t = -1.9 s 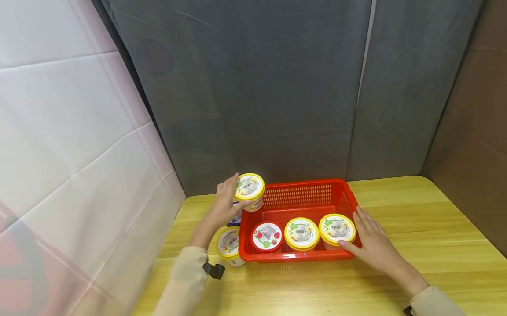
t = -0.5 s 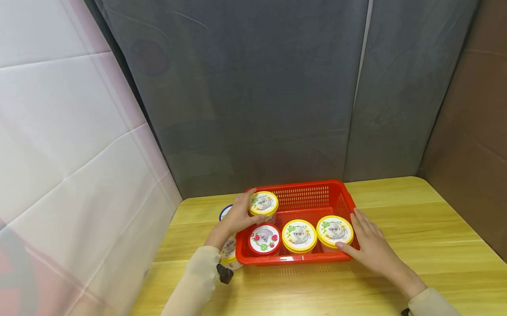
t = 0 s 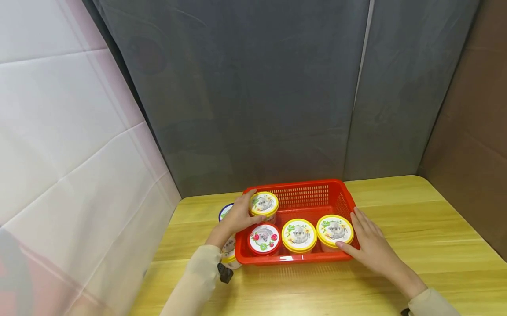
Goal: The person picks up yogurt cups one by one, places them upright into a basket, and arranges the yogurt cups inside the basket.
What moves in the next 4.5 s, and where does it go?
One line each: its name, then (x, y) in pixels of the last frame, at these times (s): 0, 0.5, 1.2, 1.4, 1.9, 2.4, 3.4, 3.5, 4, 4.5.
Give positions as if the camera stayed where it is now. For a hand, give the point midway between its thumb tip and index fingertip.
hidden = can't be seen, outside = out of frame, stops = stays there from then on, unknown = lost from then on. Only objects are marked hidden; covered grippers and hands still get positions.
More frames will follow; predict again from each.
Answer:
left hand: (250, 203) (250, 202) (252, 205) (252, 205) (249, 204) (229, 207) (216, 236) (216, 237) (218, 242) (219, 243)

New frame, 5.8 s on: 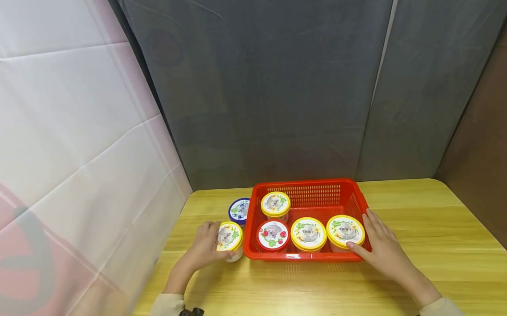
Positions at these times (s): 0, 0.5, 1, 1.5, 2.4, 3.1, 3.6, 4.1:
yogurt cup with yellow-rimmed lid: (230, 240) (225, 231) (226, 222) (225, 218) (230, 209) (252, 200) (266, 198) (280, 193)
left hand: (218, 237) (214, 228) (213, 219) (213, 215) (219, 206) (240, 198) (254, 194) (268, 190)

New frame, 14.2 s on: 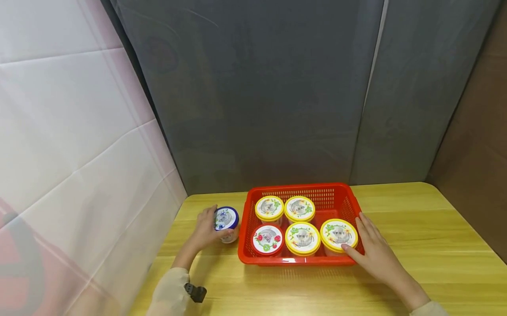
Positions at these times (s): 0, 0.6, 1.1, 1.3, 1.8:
yogurt cup with blue-rimmed lid: (227, 223) (217, 202) (229, 197) (240, 194) hidden
left hand: (214, 217) (206, 196) (218, 190) (229, 186) unknown

